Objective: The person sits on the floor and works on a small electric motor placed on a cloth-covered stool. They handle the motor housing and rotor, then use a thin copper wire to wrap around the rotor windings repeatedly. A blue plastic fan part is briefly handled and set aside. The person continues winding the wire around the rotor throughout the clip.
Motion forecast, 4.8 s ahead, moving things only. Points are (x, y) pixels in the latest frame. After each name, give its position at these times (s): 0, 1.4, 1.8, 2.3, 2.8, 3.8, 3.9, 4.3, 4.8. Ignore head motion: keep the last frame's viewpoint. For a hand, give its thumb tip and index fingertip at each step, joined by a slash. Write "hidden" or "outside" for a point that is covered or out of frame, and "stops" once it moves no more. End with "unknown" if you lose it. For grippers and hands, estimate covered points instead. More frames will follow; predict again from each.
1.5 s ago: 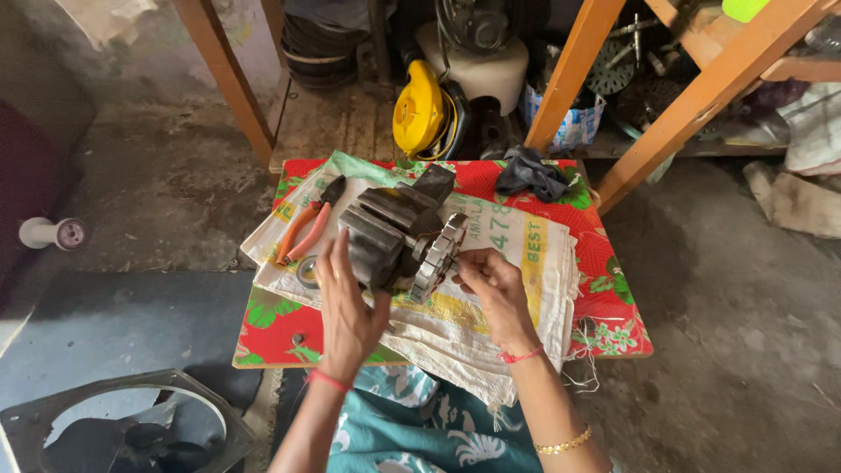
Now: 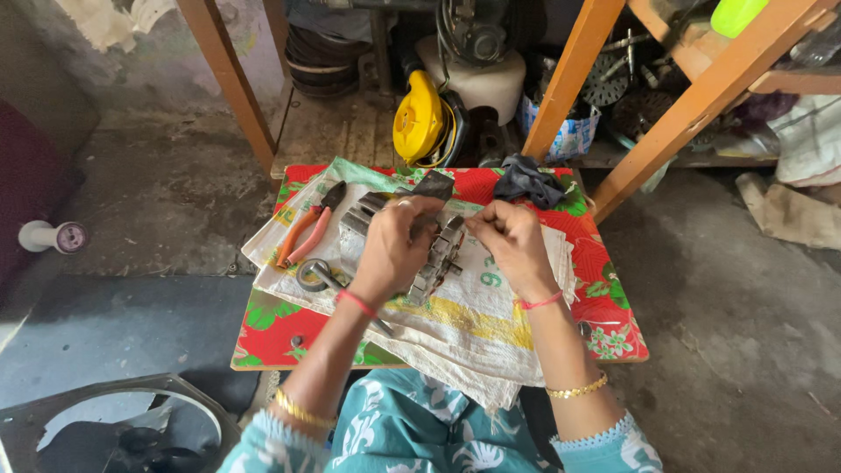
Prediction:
thin copper wire: (464, 221) (464, 222) (468, 215) (469, 224) (467, 255) (469, 275) (469, 276) (476, 297) (488, 284)
left hand: (424, 225)/(438, 203) (433, 220)/(439, 212) (435, 220)/(442, 212) (436, 223)/(441, 216) (434, 232)/(440, 218) (434, 237)/(443, 220) (434, 237)/(444, 218) (461, 298)/(481, 265) (470, 290)/(474, 281)
right hand: (469, 224)/(472, 230) (472, 225)/(471, 226) (473, 217)/(474, 219) (477, 231)/(473, 230) (478, 266)/(473, 264) (480, 291)/(474, 281) (480, 292)/(474, 282) (487, 310)/(482, 304) (503, 289)/(497, 290)

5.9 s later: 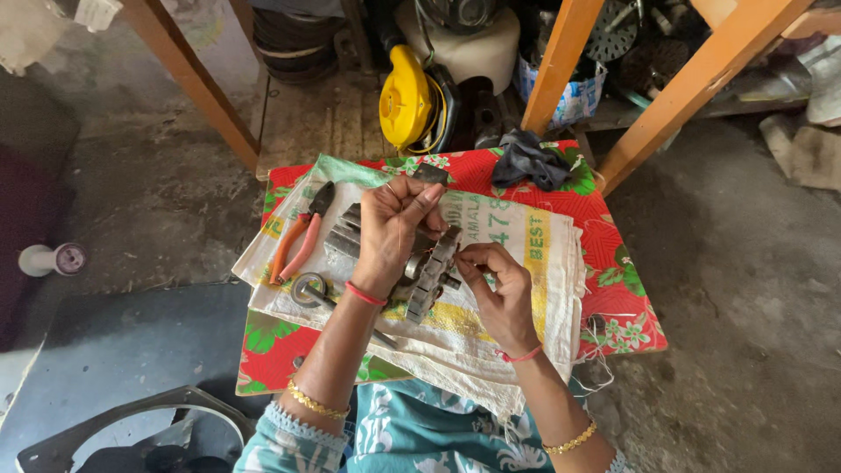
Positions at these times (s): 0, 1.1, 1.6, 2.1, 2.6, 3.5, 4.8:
thin copper wire: (452, 252) (486, 229) (423, 216) (464, 223) (461, 240) (464, 319) (469, 319)
left hand: (435, 187)/(439, 200) (433, 213)/(433, 212) (425, 221)/(429, 205) (430, 218)/(431, 215) (432, 222)/(429, 216) (430, 224)/(430, 217) (446, 409)/(459, 381)
right hand: (462, 265)/(459, 262) (495, 237)/(491, 235) (427, 219)/(428, 206) (499, 231)/(485, 224) (472, 245)/(473, 252) (485, 330)/(473, 325) (490, 330)/(474, 325)

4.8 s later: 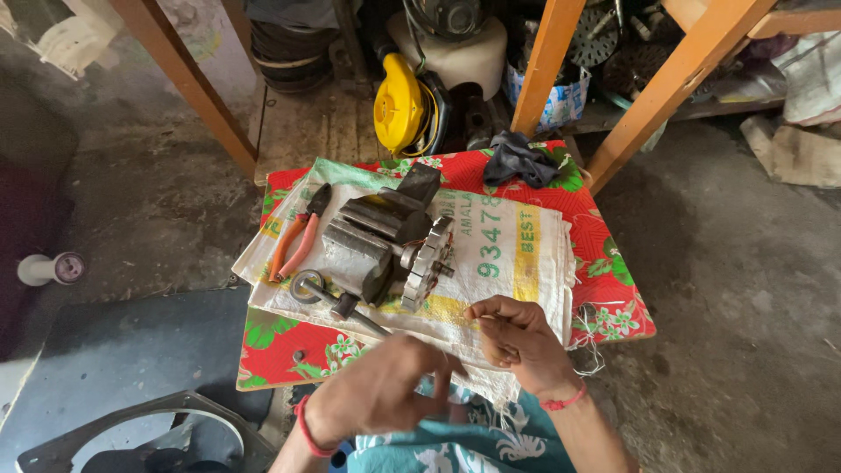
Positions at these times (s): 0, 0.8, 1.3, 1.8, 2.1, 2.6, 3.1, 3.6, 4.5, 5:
thin copper wire: (465, 313) (475, 304) (456, 235) (446, 240) (446, 238) (445, 243) (457, 245) (471, 235) (459, 267) (469, 309)
left hand: (444, 397)/(457, 370) (460, 307)/(460, 304) (455, 215)/(454, 220) (431, 174)/(425, 187) (433, 170)/(429, 185) (418, 179)/(416, 191) (421, 184)/(414, 198) (442, 209)/(434, 209) (434, 218)/(437, 206) (426, 228)/(435, 213)
right hand: (486, 323)/(470, 319) (486, 313)/(479, 273) (453, 258)/(453, 250) (454, 253)/(453, 250) (453, 251)/(451, 247) (451, 253)/(448, 250) (471, 250)/(464, 245) (545, 256)/(538, 262) (470, 275)/(466, 274) (483, 314)/(475, 311)

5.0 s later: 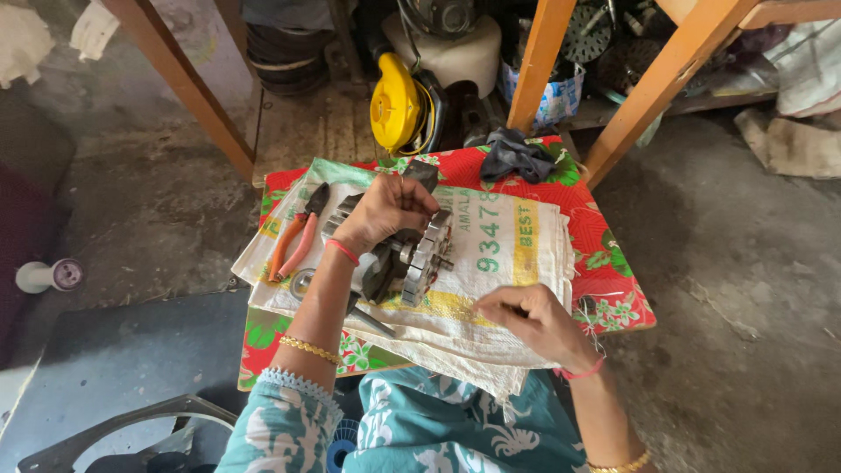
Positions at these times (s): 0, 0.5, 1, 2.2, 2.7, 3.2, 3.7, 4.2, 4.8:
thin copper wire: (469, 305) (474, 308) (483, 288) (476, 230) (454, 231) (458, 243) (463, 253) (480, 252) (450, 230)
left hand: (424, 225)/(433, 211) (455, 241)/(429, 210) (450, 230)/(433, 197) (449, 234)/(435, 211) (448, 234)/(433, 207) (449, 232)/(431, 211) (456, 244)/(453, 205) (471, 261)/(459, 255) (455, 211)/(437, 216)
right hand: (483, 309)/(475, 307) (484, 319)/(478, 317) (500, 288)/(491, 293) (492, 233)/(489, 228) (463, 238)/(458, 236) (464, 254)/(455, 247) (471, 263)/(464, 261) (489, 253)/(489, 248) (448, 245)/(446, 242)

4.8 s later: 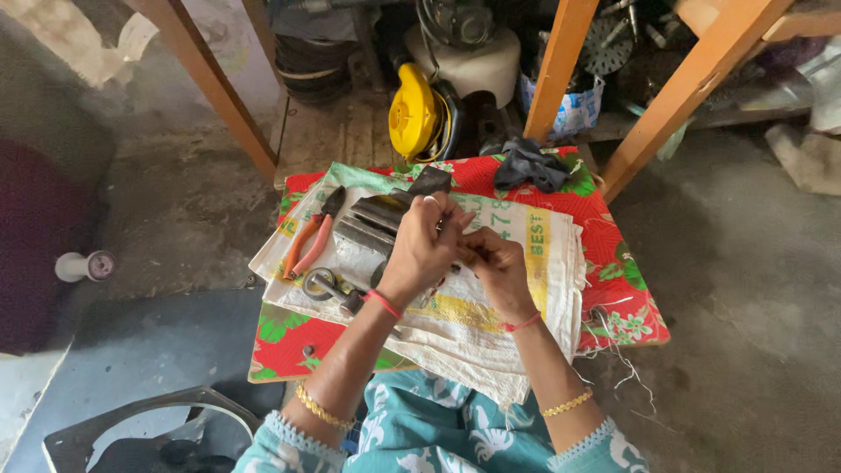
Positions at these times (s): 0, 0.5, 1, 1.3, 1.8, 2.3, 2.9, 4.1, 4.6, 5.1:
thin copper wire: (461, 236) (454, 236) (454, 238) (454, 237) (465, 231) (466, 235) (469, 235) (468, 244) (463, 263) (475, 279)
left hand: (466, 217)/(448, 222) (454, 194)/(451, 209) (429, 195)/(431, 209) (420, 191)/(422, 208) (435, 199)/(428, 210) (440, 206)/(435, 211) (436, 204)/(433, 210) (440, 216)/(445, 217) (440, 214)/(443, 215) (434, 215)/(425, 202)
right hand: (459, 252)/(458, 248) (458, 249)/(454, 248) (462, 251)/(453, 245) (461, 247)/(452, 242) (483, 239)/(471, 238) (489, 258)/(473, 242) (491, 251)/(476, 240) (490, 253)/(475, 247) (475, 271)/(469, 270) (489, 280)/(482, 282)

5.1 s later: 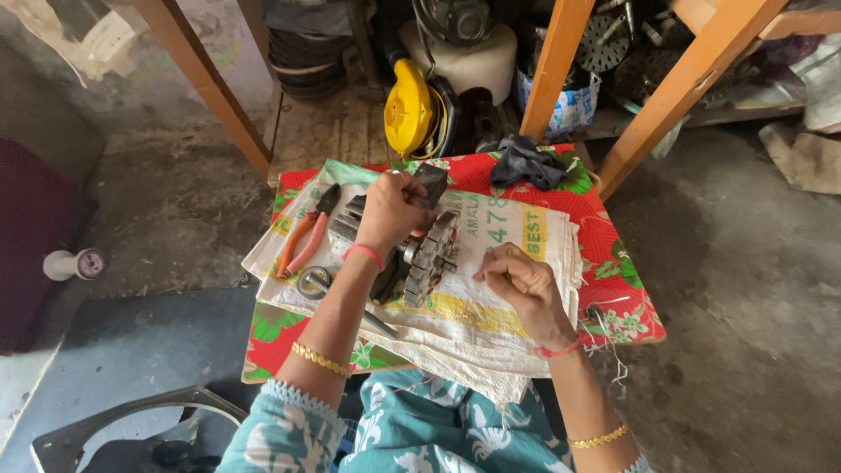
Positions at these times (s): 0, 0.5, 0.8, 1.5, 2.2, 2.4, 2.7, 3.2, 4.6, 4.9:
round slotted metal motor rotor: (431, 259) (439, 245) (439, 245) (440, 247) (442, 245) (443, 244) (444, 244) hidden (437, 240) (441, 244)
thin copper wire: (472, 277) (466, 269) (463, 248) (461, 253) (463, 252) (464, 251) hidden hidden hidden hidden
left hand: (430, 213)/(421, 199) (457, 231)/(441, 208) (460, 235)/(440, 214) (455, 240)/(430, 233) (453, 241)/(433, 237) (454, 240)/(432, 236) (470, 247)/(436, 209) (487, 261)/(478, 239) (473, 269)/(466, 264) (471, 266)/(466, 261)
right hand: (485, 279)/(479, 280) (491, 247)/(485, 264) (487, 245)/(474, 242) (482, 249)/(474, 247) (484, 251)/(475, 246) (484, 248)/(477, 248) (484, 250)/(477, 245) (491, 260)/(473, 247) (509, 327)/(504, 314) outside

